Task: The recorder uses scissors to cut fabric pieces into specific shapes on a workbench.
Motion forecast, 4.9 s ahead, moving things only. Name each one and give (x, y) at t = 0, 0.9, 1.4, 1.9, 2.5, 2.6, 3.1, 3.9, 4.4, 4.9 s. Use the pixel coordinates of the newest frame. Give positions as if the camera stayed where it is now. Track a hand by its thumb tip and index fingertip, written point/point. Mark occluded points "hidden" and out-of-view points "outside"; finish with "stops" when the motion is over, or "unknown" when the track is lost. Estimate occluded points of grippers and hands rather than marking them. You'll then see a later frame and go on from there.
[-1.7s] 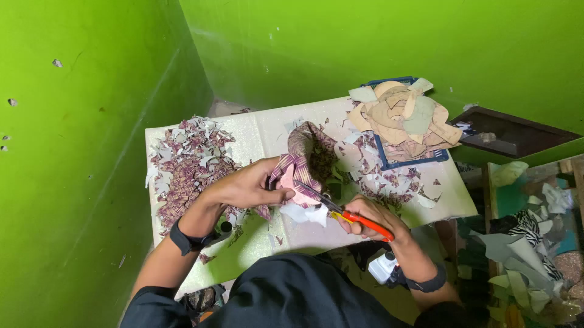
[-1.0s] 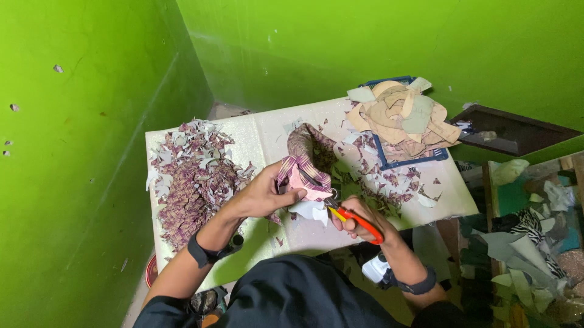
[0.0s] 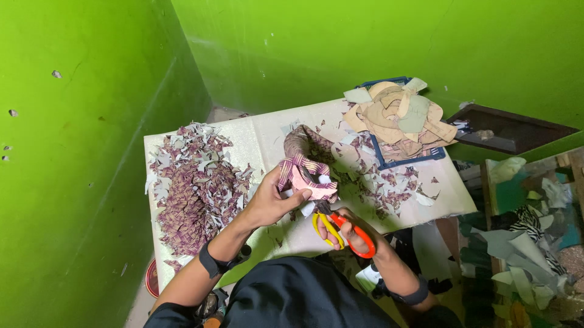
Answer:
scissors with orange and yellow handles: (325, 211) (325, 215) (323, 216) (325, 218) (323, 220) (323, 219) (327, 219) (319, 220) (324, 222) (323, 224)
pink template with patterned fabric cutout: (310, 187) (313, 190) (309, 193) (309, 200) (307, 201) (306, 201) (302, 205) (304, 194) (310, 204) (315, 207)
large purple patterned fabric: (306, 154) (307, 156) (305, 155) (309, 156) (306, 157) (306, 156) (306, 159) (303, 156) (300, 164) (308, 167)
left hand: (308, 194)/(310, 173) (310, 198)/(309, 173) (307, 199)/(305, 176) (308, 206)/(306, 179) (305, 206)/(302, 185) (303, 208)/(299, 190) (300, 210)/(302, 193) (303, 202)/(295, 184) (308, 211)/(295, 171) (313, 213)/(304, 174)
right hand: (356, 231)/(328, 237) (333, 227)/(325, 240) (328, 233)/(327, 240) (350, 236)/(326, 243) (340, 236)/(328, 248) (336, 233)/(327, 241) (354, 236)/(329, 244) (338, 232)/(322, 244) (341, 236)/(324, 246) (331, 232)/(325, 243)

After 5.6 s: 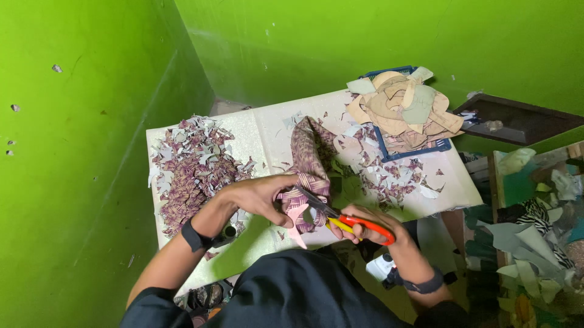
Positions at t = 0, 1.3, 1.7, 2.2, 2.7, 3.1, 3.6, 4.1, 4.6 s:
scissors with orange and yellow handles: (336, 215) (347, 173) (371, 130) (404, 103) (440, 94) (437, 102) (436, 100) (435, 99) (422, 107)
pink template with patterned fabric cutout: (296, 220) (315, 185) (305, 171) (380, 112) (386, 110) (381, 118) (383, 119) (386, 121) (384, 127)
large purple patterned fabric: (310, 169) (352, 136) (393, 154) stops
left hand: (286, 225)/(311, 191) (309, 184)/(323, 166) (303, 186)/(314, 153) (381, 119)/(358, 84) (383, 116)/(371, 100) (381, 123)/(379, 123) (381, 121)/(381, 125) (387, 128)/(378, 122) (390, 138)/(378, 135)
right hand: (363, 229)/(343, 233) (384, 167)/(359, 196) (394, 146)/(370, 161) (387, 139)/(380, 120) (404, 111)/(417, 105) (400, 122)/(410, 117) (397, 122)/(408, 116) (400, 117)/(413, 110) (391, 124)/(404, 115)

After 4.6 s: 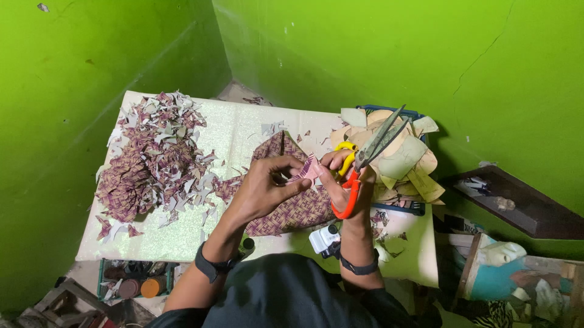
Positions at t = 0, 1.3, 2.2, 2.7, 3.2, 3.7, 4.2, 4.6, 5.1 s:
scissors with orange and yellow handles: (358, 162) (347, 162) (351, 166) (318, 191) (314, 189) (317, 186) (318, 187) (319, 187) (338, 173)
pink template with patterned fabric cutout: (308, 169) (300, 165) (289, 159) (275, 144) (280, 147) (281, 145) (282, 145) (285, 150) (292, 157)
left hand: (309, 184)/(302, 175) (302, 173)/(298, 171) (298, 169)/(293, 155) (290, 152)/(279, 138) (293, 154)/(284, 139) (297, 152)/(285, 139) (296, 155)/(288, 140) (300, 161)/(292, 147) (303, 173)/(299, 162)
right hand: (319, 168)/(334, 165) (313, 174)/(326, 169) (313, 178)/(327, 175) (310, 229)/(310, 192) (313, 228)/(308, 191) (313, 228)/(317, 191) (322, 215)/(316, 188) (324, 202)/(319, 183) (323, 190)/(327, 177)

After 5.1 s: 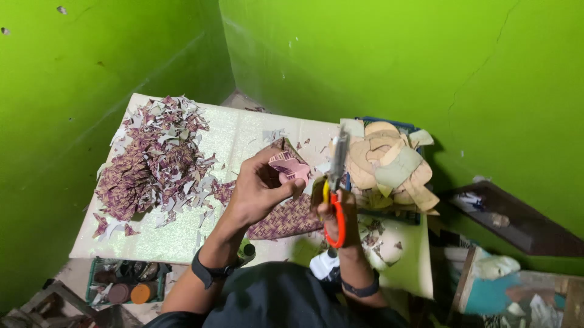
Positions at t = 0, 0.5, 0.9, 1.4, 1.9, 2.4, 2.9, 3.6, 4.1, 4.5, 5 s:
scissors with orange and yellow handles: (334, 184) (356, 187) (346, 190) (317, 205) (311, 205) (326, 193) (341, 179) (346, 177) (337, 177) (316, 183) (238, 189)
pink template with patterned fabric cutout: (290, 167) (298, 178) (295, 171) (297, 175) (291, 177) (291, 177) (290, 180) (294, 188) (284, 191) (242, 186) (168, 206)
left hand: (300, 182)/(297, 171) (305, 187)/(303, 182) (297, 175)/(294, 171) (299, 186)/(293, 179) (294, 189)/(287, 183) (293, 175)/(284, 165) (290, 181)/(282, 162) (285, 201)/(300, 181) (273, 212)/(299, 177) (232, 207)/(250, 169) (150, 224)/(168, 193)
right hand: (319, 200)/(323, 187) (316, 193)/(329, 188) (315, 202)/(324, 197) (321, 241)/(306, 215) (313, 235)/(311, 213) (303, 218)/(310, 209) (306, 187)/(320, 183) (314, 187)/(323, 180) (304, 187)/(315, 181) (277, 194)/(288, 189) (204, 195)/(212, 193)

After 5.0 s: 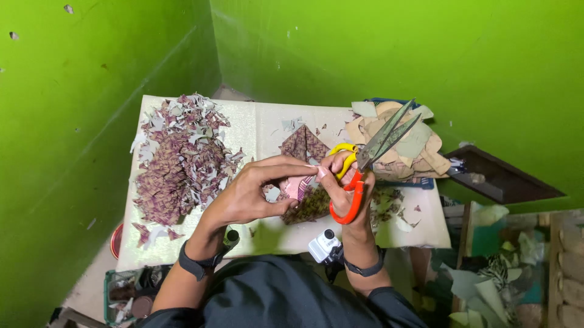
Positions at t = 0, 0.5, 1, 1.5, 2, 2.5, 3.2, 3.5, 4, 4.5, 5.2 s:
scissors with orange and yellow handles: (361, 160) (355, 176) (297, 216) (304, 204) (299, 198) (303, 196) (306, 194) (308, 202) (340, 221) (344, 218) (345, 222)
pink template with patterned fabric cutout: (299, 184) (284, 191) (265, 149) (277, 145) (272, 134) (266, 133) (276, 136) (264, 133) (255, 145) (232, 169) (247, 176)
left hand: (289, 203)/(314, 170) (270, 208)/(296, 175) (258, 170)/(276, 121) (267, 169)/(287, 118) (262, 153)/(279, 107) (258, 158)/(275, 109) (267, 160)/(290, 110) (248, 163)/(275, 109) (203, 167)/(281, 140) (186, 191)/(270, 172) (194, 193)/(282, 178)
right hand: (322, 172)/(335, 168) (311, 180)/(323, 180) (285, 254)/(285, 216) (285, 248)/(299, 204) (277, 239)/(289, 202) (284, 233)/(295, 214) (290, 232)/(295, 205) (304, 232)/(295, 204) (327, 228)/(336, 232) (325, 225)/(332, 223) (329, 231)/(340, 228)

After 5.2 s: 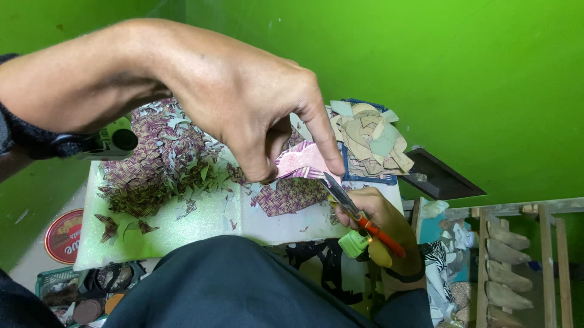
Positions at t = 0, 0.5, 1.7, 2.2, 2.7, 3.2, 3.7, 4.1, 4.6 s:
scissors with orange and yellow handles: (357, 215) (356, 216) (358, 212) (341, 200) (345, 189) (323, 202) (325, 200) (322, 193) (316, 181)
pink template with patterned fabric cutout: (306, 162) (307, 171) (327, 179) (301, 116) (310, 125) (306, 122) (309, 130) (313, 137) (311, 140)
left hand: (255, 174)/(334, 166) (253, 180)/(331, 174) (281, 189)/(358, 184) (278, 132)/(326, 91) (309, 133)/(321, 107) (301, 126)/(298, 110) (303, 136)/(303, 123) (310, 146)/(305, 131) (309, 148)/(306, 137)
right hand: (343, 223)/(350, 221) (340, 223)/(350, 224) (342, 214)/(348, 224) (347, 231)/(325, 207) (336, 206)/(326, 197) (313, 227)/(324, 214) (305, 220)/(330, 209) (301, 214)/(326, 201) (293, 205)/(317, 193)

